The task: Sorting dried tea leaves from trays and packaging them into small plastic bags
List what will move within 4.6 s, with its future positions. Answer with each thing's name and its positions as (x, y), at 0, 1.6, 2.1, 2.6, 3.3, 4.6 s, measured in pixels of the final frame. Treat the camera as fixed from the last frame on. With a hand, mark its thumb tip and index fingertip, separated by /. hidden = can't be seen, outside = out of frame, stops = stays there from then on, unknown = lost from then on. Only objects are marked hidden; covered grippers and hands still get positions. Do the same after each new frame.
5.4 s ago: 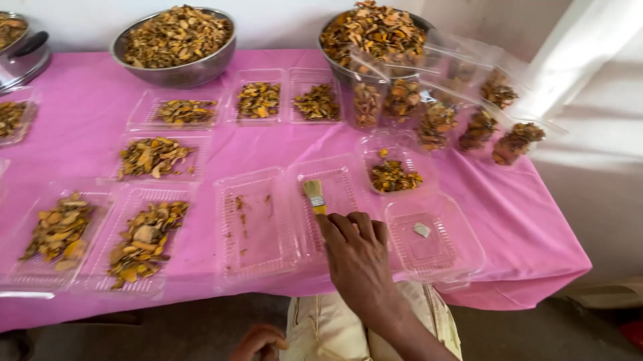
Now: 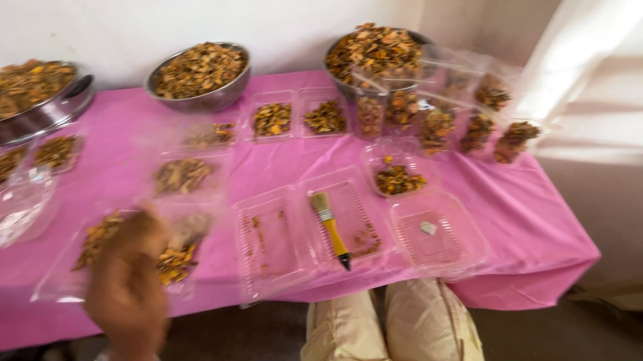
small clear zip bag: (181, 186) (404, 303) (394, 317) (401, 330) (420, 338) (411, 344)
left hand: (143, 253)/(154, 233) (342, 315)/(346, 276) (375, 301)/(373, 304) (406, 312)/(379, 333) unknown

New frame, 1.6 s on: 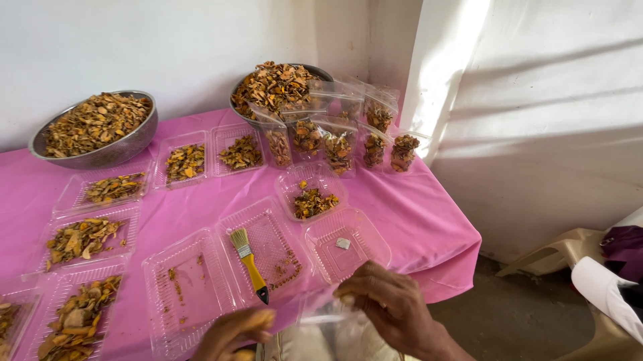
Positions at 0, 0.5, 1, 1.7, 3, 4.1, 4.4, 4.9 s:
small clear zip bag: (316, 326) (312, 342) (319, 354) (326, 358) outside (321, 360) (321, 324) outside
left hand: (263, 354)/(266, 312) (301, 330)/(301, 333) (324, 334)/outside unknown
right hand: (347, 293)/(338, 292) (321, 335)/(312, 323) (321, 341)/(325, 334) outside outside outside outside (328, 257)/(310, 234)

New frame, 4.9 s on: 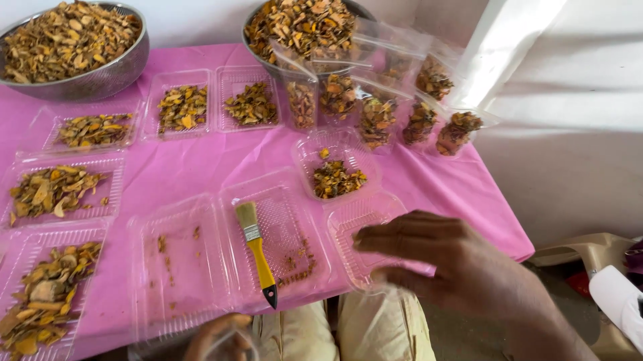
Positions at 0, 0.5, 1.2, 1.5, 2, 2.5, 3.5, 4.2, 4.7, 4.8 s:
small clear zip bag: (233, 346) (199, 321) (229, 186) (308, 120) (286, 126) (285, 129) (286, 133) stops
handful of dried tea leaves: hidden hidden hidden hidden hidden (328, 172) (335, 122) (295, 112) stops
left hand: (241, 338)/(251, 314) (234, 337)/(214, 281) (273, 203)/(246, 150) (336, 140)/(316, 90) (314, 142)/(288, 98) (312, 143)/(287, 95) (311, 146)/(288, 106) (315, 146)/(295, 107) (313, 144)/(298, 107) (313, 145)/(300, 116)
right hand: (377, 282)/(354, 245) (303, 285)/(290, 251) (328, 160)/(317, 142) (337, 186)/(323, 159) (322, 199)/(309, 182) (325, 175)/(324, 169) (340, 126)/(326, 109) (294, 109)/(284, 114) (293, 122)/(284, 106) (291, 125)/(295, 105)

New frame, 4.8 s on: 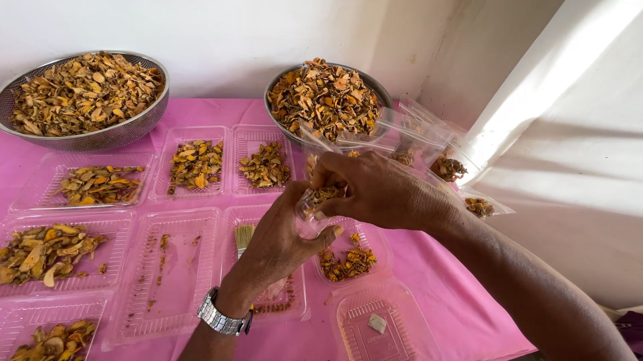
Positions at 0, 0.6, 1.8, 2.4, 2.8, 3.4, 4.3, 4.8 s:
small clear zip bag: (311, 217) (310, 214) (310, 213) (291, 200) (291, 199) (290, 199) (301, 208) (300, 205)
left hand: (336, 230)/(323, 198) (340, 227)/(323, 193) (338, 230)/(328, 186) (318, 209)/(294, 170) (319, 208)/(294, 170) (321, 210)/(297, 171) (331, 224)/(309, 181) (328, 222)/(307, 179)
right hand: (318, 211)/(322, 190) (317, 207)/(319, 200) (316, 192)/(308, 180) (318, 293)/(327, 285) (317, 289)/(324, 283) (319, 276)/(327, 271) (357, 258)/(348, 224) (353, 265)/(344, 247)

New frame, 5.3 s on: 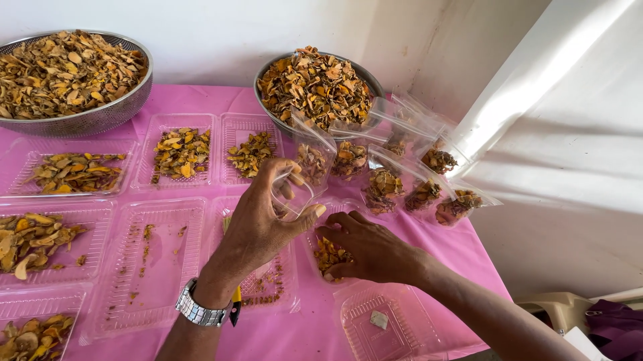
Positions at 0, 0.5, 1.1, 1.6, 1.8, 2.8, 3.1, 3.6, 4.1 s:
small clear zip bag: (291, 196) (290, 195) (292, 197) (294, 197) (293, 197) (300, 210) (299, 207) (291, 199) (293, 197)
handful of dried tea leaves: hidden hidden hidden (352, 255) (348, 247) (313, 191) hidden hidden hidden
left hand: (321, 212)/(300, 171) (321, 212)/(299, 171) (320, 213)/(301, 172) (323, 213)/(302, 174) (323, 213)/(301, 174) (331, 224)/(316, 180) (332, 223)/(312, 179) (322, 214)/(302, 173) (323, 213)/(301, 171)
right hand: (329, 272)/(316, 234) (342, 248)/(333, 243) (355, 273)/(337, 255) (342, 263)/(333, 255) (338, 255)/(333, 246) (309, 199)/(298, 189) (302, 189)/(292, 184) (342, 245)/(327, 217) (324, 277)/(314, 265)

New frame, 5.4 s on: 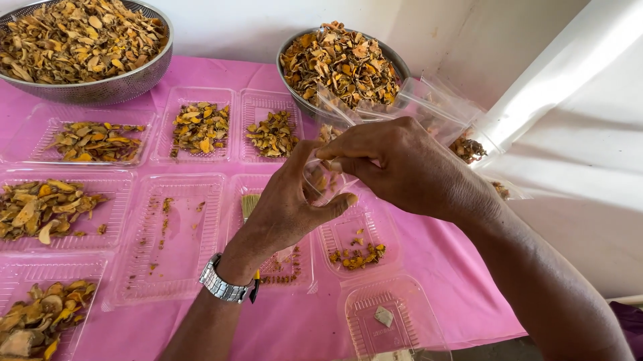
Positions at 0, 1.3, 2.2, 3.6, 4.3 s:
yellow-handled paintbrush: (250, 216) (250, 216) (249, 253) hidden (453, 323)
small clear zip bag: (321, 183) (288, 158) (46, 355) (382, 302) (474, 343)
left hand: (357, 199)/(338, 156) (319, 163)/(294, 127) (121, 340)/(56, 269) outside/(389, 245) (192, 314)/(188, 295)
right hand: (334, 159)/(315, 154) outside (262, 281)/(238, 279) (355, 353)/(369, 260) outside/(455, 275)

